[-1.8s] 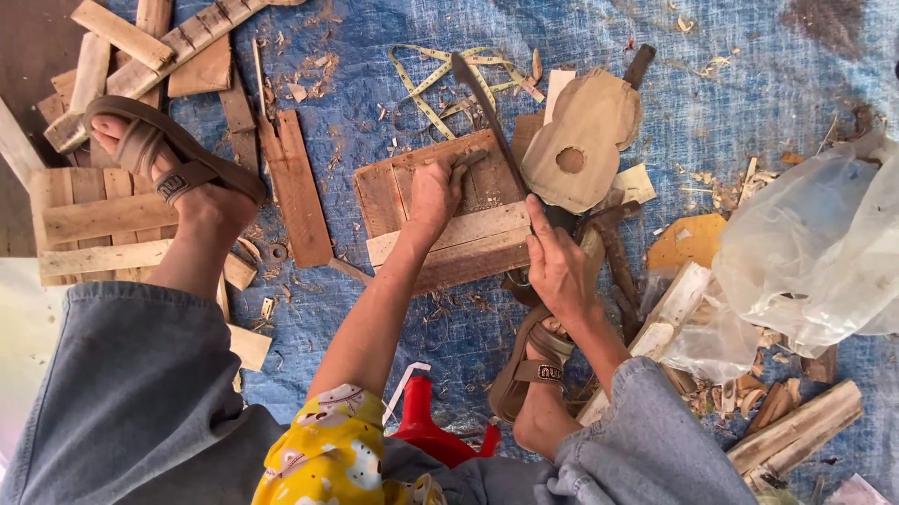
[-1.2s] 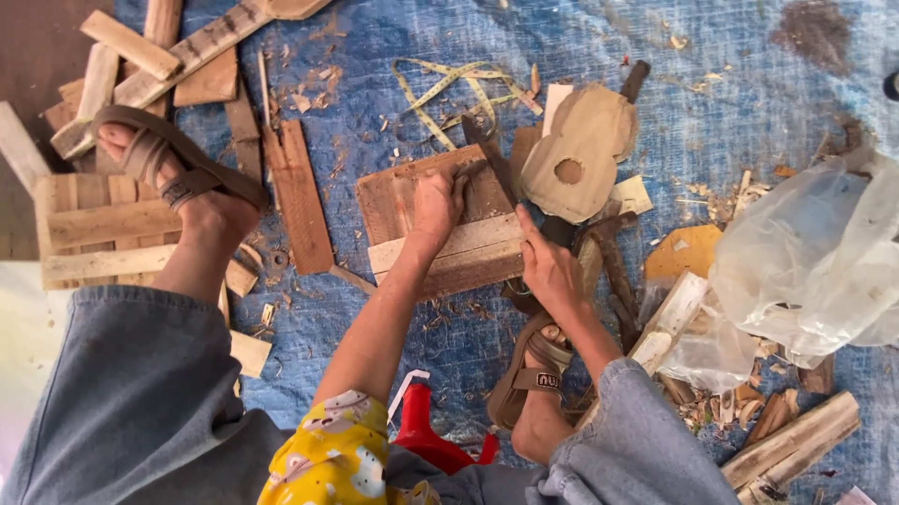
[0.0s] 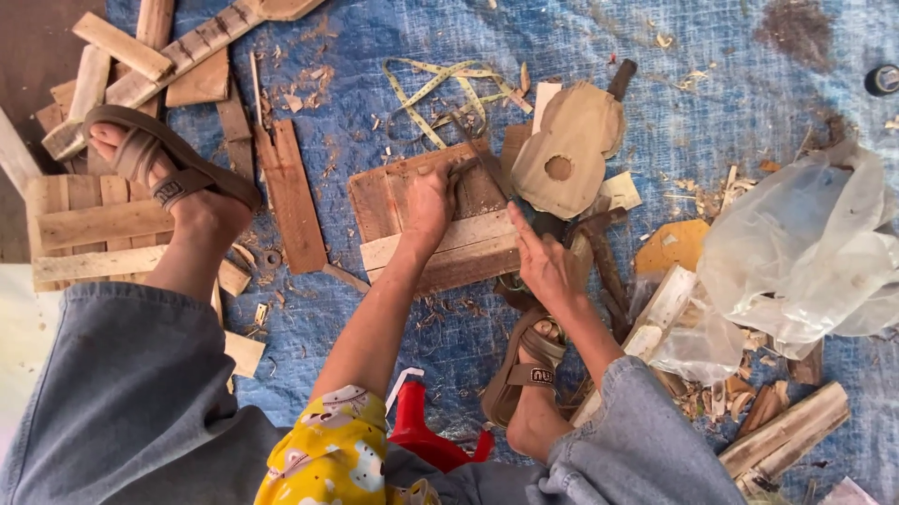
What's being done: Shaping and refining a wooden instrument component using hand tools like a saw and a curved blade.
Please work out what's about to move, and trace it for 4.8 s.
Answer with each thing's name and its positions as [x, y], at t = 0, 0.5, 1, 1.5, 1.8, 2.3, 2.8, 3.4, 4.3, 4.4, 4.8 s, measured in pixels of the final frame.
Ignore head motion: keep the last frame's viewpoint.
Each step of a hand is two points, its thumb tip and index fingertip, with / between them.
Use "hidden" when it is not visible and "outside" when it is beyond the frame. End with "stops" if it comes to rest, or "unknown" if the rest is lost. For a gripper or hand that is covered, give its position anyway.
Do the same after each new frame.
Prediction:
curved billhook blade: [501, 185] [504, 184] [505, 174] [499, 185] [516, 177] [511, 176] [566, 172] [648, 202] [639, 282] stops
guitar-shaped wooden body: [569, 150] [569, 150] [569, 150] [569, 150] [569, 150] [569, 150] [569, 150] [569, 150] [597, 140] [607, 135] [616, 170]
small brown wood piece: [462, 167] [464, 167] [465, 168] [465, 168] [462, 170] [464, 168] [463, 167] [468, 177] [428, 200] [420, 216] [405, 221]
left hand: [455, 175]/[454, 172] [457, 174]/[455, 175] [456, 176]/[454, 177] [457, 176]/[454, 176] [456, 175]/[453, 175] [456, 176]/[452, 179] [457, 174]/[454, 177] [454, 184]/[460, 172] [415, 197]/[417, 184] [403, 210]/[403, 193] [389, 227]/[380, 200]
right hand: [519, 242]/[510, 205] [519, 239]/[511, 202] [524, 232]/[518, 195] [514, 238]/[508, 201] [526, 241]/[528, 205] [524, 236]/[517, 198] [555, 229]/[572, 195] [619, 228]/[642, 199] [625, 169]/[628, 170] [641, 163]/[647, 162] [722, 149]/[709, 127]

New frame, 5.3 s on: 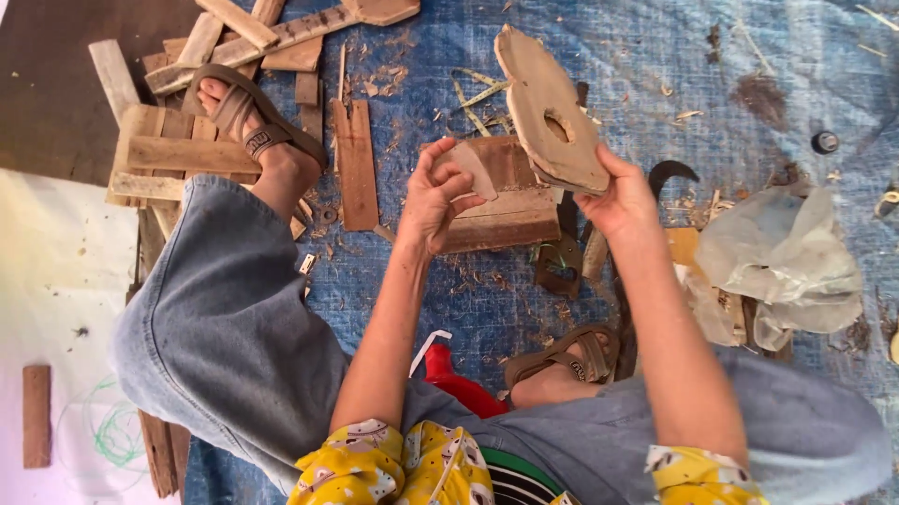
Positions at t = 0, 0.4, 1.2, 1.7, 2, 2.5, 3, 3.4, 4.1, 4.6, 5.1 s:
guitar-shaped wooden body: [551, 112] [526, 131] [513, 147] [512, 152] [502, 161] [433, 114] [390, 93] [413, 105] [453, 121] [486, 131] [505, 144]
pale flat wooden strip: [566, 126] [566, 126] [566, 126] [566, 126] [566, 126] [567, 129] [580, 91] [472, 165] [452, 148] [434, 131] [449, 146]
left hand: [468, 175]/[451, 141] [458, 175]/[450, 153] [471, 183]/[466, 162] [470, 193]/[467, 172] [470, 204]/[461, 186] [413, 182]/[399, 167] [380, 165]/[365, 151] [402, 169]/[386, 150] [441, 177]/[427, 150] [442, 165]/[442, 151] [446, 192]/[432, 170]
right hand: [605, 142]/[597, 153] [574, 159]/[568, 168] [565, 178]/[563, 180] [559, 184]/[557, 187] [544, 186]/[542, 189] [560, 165]/[581, 167] [580, 141]/[578, 143] [481, 198]/[484, 199] [556, 176]/[528, 180] [524, 192]/[528, 188] [534, 200]/[541, 197]

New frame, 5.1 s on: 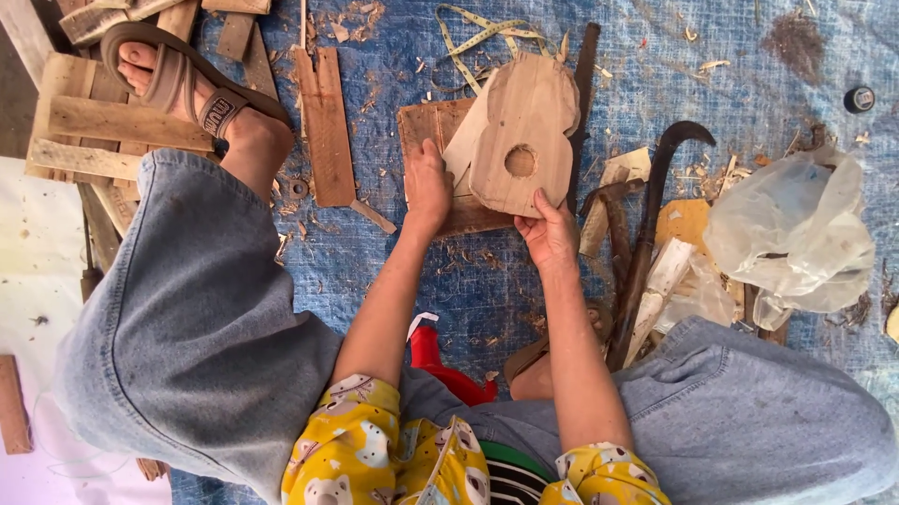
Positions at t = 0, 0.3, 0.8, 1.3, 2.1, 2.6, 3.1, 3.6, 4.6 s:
guitar-shaped wooden body: [524, 136] [523, 146] [520, 151] [507, 155] stops
left hand: [448, 178]/[433, 154] [456, 193]/[455, 179] [455, 196]/[456, 183] [459, 183]/[458, 171] [458, 185]/[457, 173] [460, 189]/[456, 182] [471, 200]/[464, 184] [467, 197]/[464, 190] [469, 199]/[466, 195]
right hand: [541, 189]/[548, 185] [542, 193]/[549, 189] [542, 193]/[546, 192] [532, 196]/[548, 183] [527, 194]/[561, 164] [524, 199]/[559, 167] [525, 198]/[560, 169] [525, 198]/[560, 171] [526, 190]/[561, 171]

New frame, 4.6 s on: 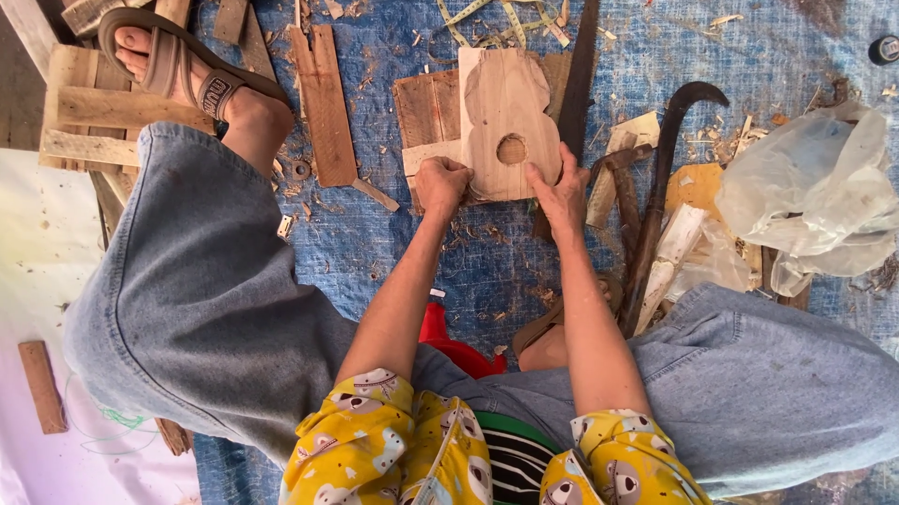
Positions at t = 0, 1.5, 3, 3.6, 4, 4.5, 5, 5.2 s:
left hand: [469, 177]/[466, 173] [469, 177]/[465, 173] [469, 181]/[467, 173] [467, 180]/[467, 170] [466, 175]/[462, 171] [469, 169]/[454, 161] [468, 168]/[460, 153] [468, 168]/[460, 155]
right hand: [526, 165]/[562, 145] [511, 181]/[558, 150] stops

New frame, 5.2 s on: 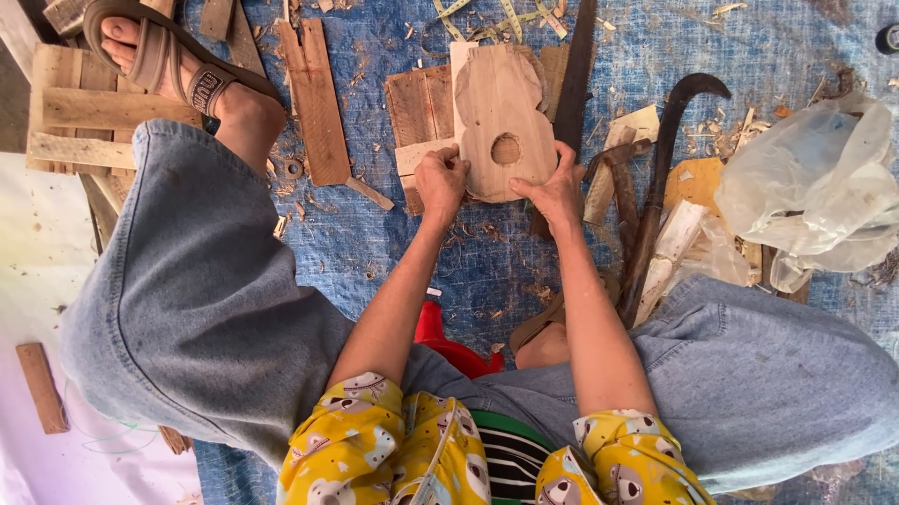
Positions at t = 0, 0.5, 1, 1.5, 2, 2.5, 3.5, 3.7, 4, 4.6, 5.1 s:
right hand: [506, 183]/[555, 143] [508, 183]/[556, 142] [507, 180]/[556, 144] [540, 135]/[566, 117] [533, 134]/[546, 112] [546, 145]/[557, 136] [542, 159]/[555, 144] stops

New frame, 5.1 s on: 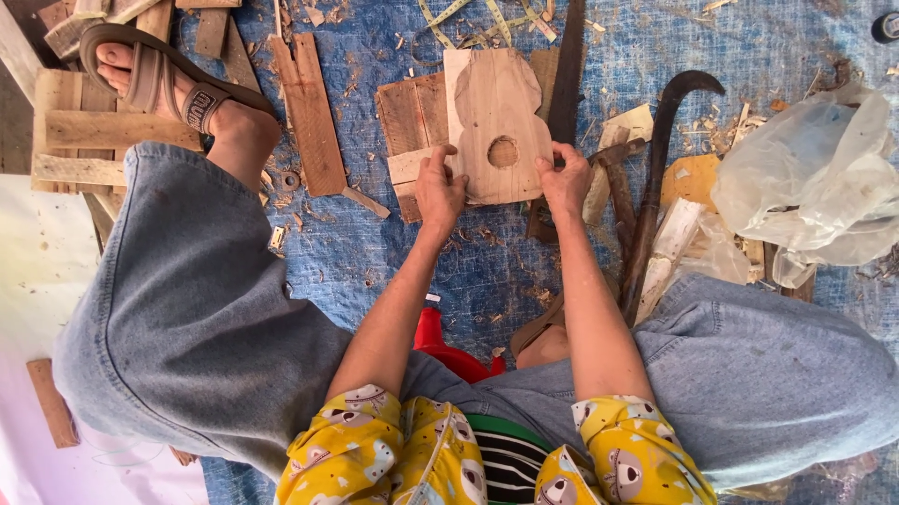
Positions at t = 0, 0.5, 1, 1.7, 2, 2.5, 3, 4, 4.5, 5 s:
left hand: [465, 179]/[454, 153] [472, 213]/[477, 173] [473, 201]/[479, 172] [450, 187]/[480, 173] [450, 185]/[480, 171] [453, 184]/[480, 171] [457, 187]/[476, 173] [447, 191]/[476, 173] [455, 195]/[465, 151] [447, 183]/[469, 151]

